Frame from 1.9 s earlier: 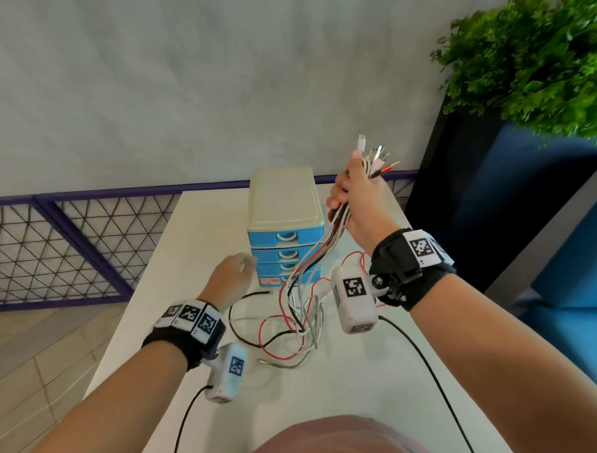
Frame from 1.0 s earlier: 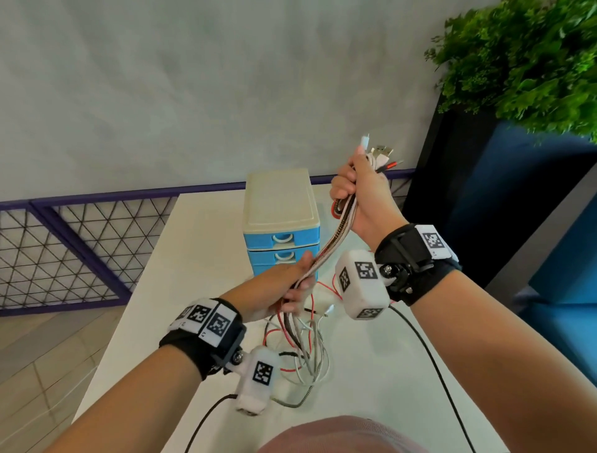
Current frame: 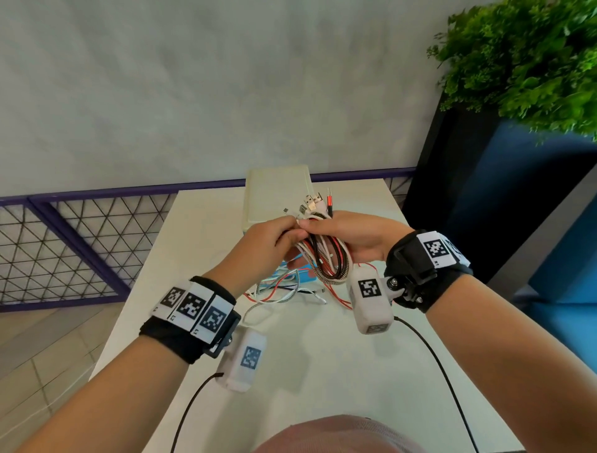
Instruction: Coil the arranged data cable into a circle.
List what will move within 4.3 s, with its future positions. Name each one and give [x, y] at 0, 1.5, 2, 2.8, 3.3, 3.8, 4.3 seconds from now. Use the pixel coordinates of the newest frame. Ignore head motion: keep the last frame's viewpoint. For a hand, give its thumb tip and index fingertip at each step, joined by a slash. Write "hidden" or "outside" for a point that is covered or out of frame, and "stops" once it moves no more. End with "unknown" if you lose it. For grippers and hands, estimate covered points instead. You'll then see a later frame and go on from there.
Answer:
bundle of red, white and black data cables: [324, 252] [324, 259] [332, 238] [333, 210] [321, 242] [326, 241] [327, 247]
left hand: [302, 230]/[299, 239] [308, 237]/[296, 242] [289, 256]/[278, 267] [255, 298]/[247, 294] [296, 240]/[288, 257] [293, 218]/[297, 246] [326, 241]/[317, 250]
right hand: [296, 226]/[286, 243] [303, 255]/[301, 256] [317, 226]/[313, 229] [324, 189]/[318, 186] [295, 229]/[292, 236] [303, 197]/[300, 222] [313, 194]/[304, 226]

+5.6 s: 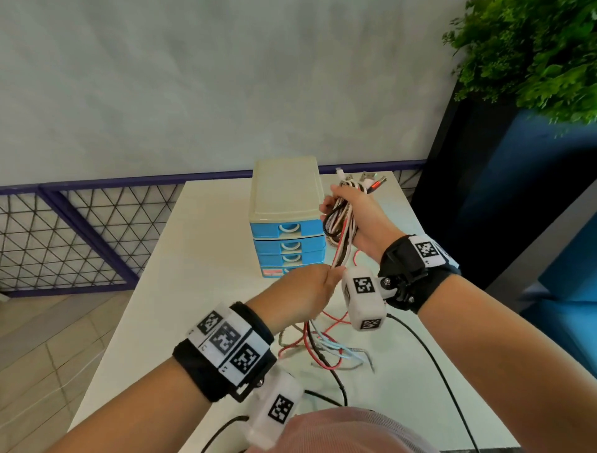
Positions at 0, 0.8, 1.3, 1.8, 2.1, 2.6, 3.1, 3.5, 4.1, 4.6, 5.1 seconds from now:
bundle of red, white and black data cables: [341, 229] [351, 228] [358, 224] [344, 243] [329, 247] [320, 259] [334, 237] [334, 230] [359, 208] [341, 224] [342, 217]
left hand: [339, 272]/[327, 294] [313, 254]/[300, 285] [304, 254]/[291, 286] [294, 238]/[282, 251] [301, 230]/[290, 240] [294, 231]/[290, 241] [295, 251]/[287, 262] [279, 261]/[278, 260] [253, 260]/[252, 285] [253, 242]/[262, 236] [297, 225]/[292, 249]
right hand: [332, 188]/[332, 192] [357, 172]/[362, 188] [375, 171]/[378, 184] [321, 214]/[323, 225] [304, 220]/[296, 237] [291, 237]/[287, 245] [309, 216]/[301, 206] [318, 204]/[316, 195] [346, 177]/[349, 173] [311, 205]/[309, 202] [314, 192]/[314, 186]

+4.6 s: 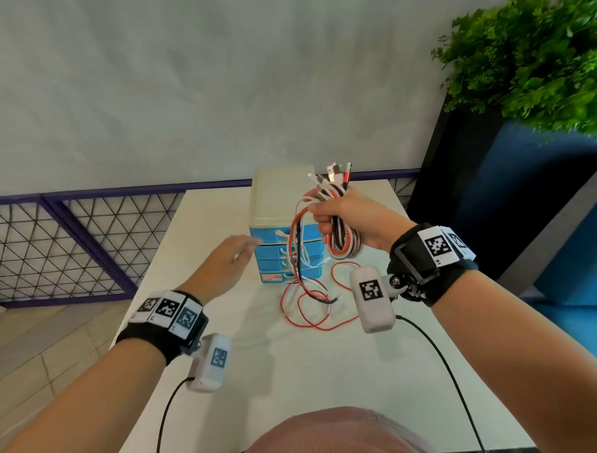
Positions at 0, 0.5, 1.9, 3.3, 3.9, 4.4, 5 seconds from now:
bundle of red, white and black data cables: [337, 226] [338, 219] [330, 235] [330, 267] [335, 256] [327, 263] [328, 272]
left hand: [252, 245]/[261, 240] [295, 228]/[290, 250] [260, 298]/[260, 308] [297, 248]/[290, 269] [295, 253]/[295, 272] [321, 240]/[318, 253] [317, 266]/[314, 268]
right hand: [308, 208]/[306, 205] [311, 196]/[311, 190] [305, 211]/[304, 207] [298, 256]/[295, 256] [309, 236]/[306, 237] [315, 217]/[288, 251] [299, 246]/[305, 255]

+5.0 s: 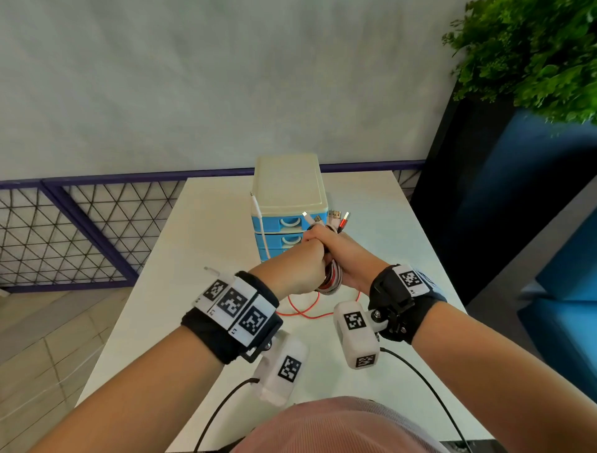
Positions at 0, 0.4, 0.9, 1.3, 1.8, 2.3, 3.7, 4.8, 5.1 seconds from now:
bundle of red, white and black data cables: [331, 262] [337, 241] [328, 241] [336, 241] [347, 223] [349, 231] [333, 261] [331, 248] [328, 249]
left hand: [320, 255]/[316, 258] [333, 250]/[327, 281] [338, 267]/[330, 293] [330, 291]/[319, 302] [283, 262]/[289, 290] [275, 257]/[277, 271] [255, 191]/[263, 234] [329, 250]/[329, 269] [309, 234]/[315, 252]
right hand: [302, 235]/[308, 244] [323, 221]/[321, 229] [313, 217]/[314, 219] [326, 208]/[336, 214] [343, 191]/[352, 196] [330, 207]/[334, 214] [304, 252]/[294, 246] [311, 211]/[309, 230] [313, 209]/[309, 228]

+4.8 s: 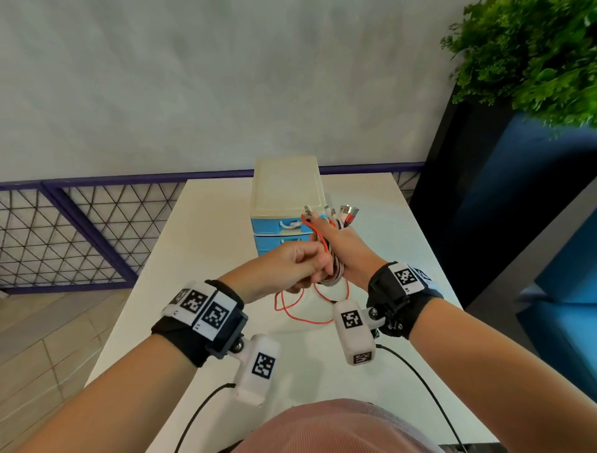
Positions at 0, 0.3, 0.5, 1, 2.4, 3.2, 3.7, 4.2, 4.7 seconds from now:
bundle of red, white and black data cables: [330, 250] [327, 251] [331, 254] [331, 246] [343, 232] [330, 258] [340, 240] [326, 245] [352, 216]
left hand: [328, 253]/[328, 271] [308, 237]/[314, 254] [260, 225]/[274, 222] [279, 250]/[297, 254] [304, 286]/[298, 306] [314, 252]/[288, 241] [288, 239]/[295, 246] [328, 246]/[326, 256] [307, 261]/[311, 279]
right hand: [310, 214]/[308, 232] [312, 212]/[308, 230] [313, 218]/[308, 235] [319, 211]/[316, 224] [328, 213]/[324, 217] [306, 246]/[307, 249] [323, 221]/[328, 223] [297, 209]/[295, 225] [346, 202]/[346, 200]

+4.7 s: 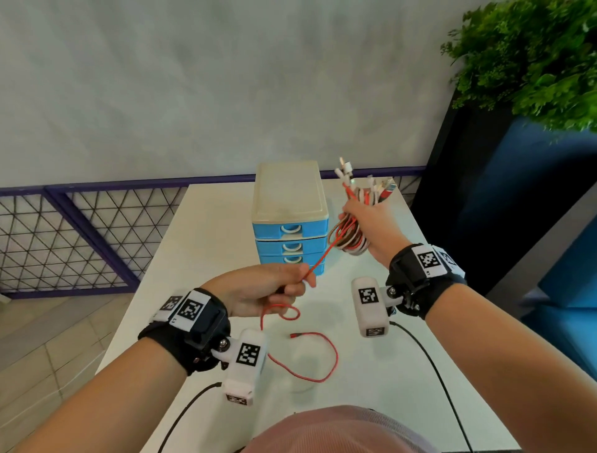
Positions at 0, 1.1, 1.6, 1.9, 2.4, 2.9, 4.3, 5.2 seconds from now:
bundle of red, white and black data cables: [354, 221] [343, 252] [347, 246] [335, 250] [329, 256] [358, 230] [334, 270] [340, 262]
left hand: [309, 267]/[313, 284] [298, 230]/[293, 253] [288, 246]/[301, 256] [322, 255]/[326, 257] [326, 261]/[315, 269] [304, 287]/[303, 300] [310, 257]/[319, 259] [308, 276]/[304, 295]
right hand: [347, 207]/[347, 205] [320, 248]/[319, 248] [324, 224]/[328, 231] [314, 216]/[311, 230] [306, 234]/[306, 235] [342, 205]/[342, 215] [314, 245]/[316, 243] [327, 250]/[327, 238]

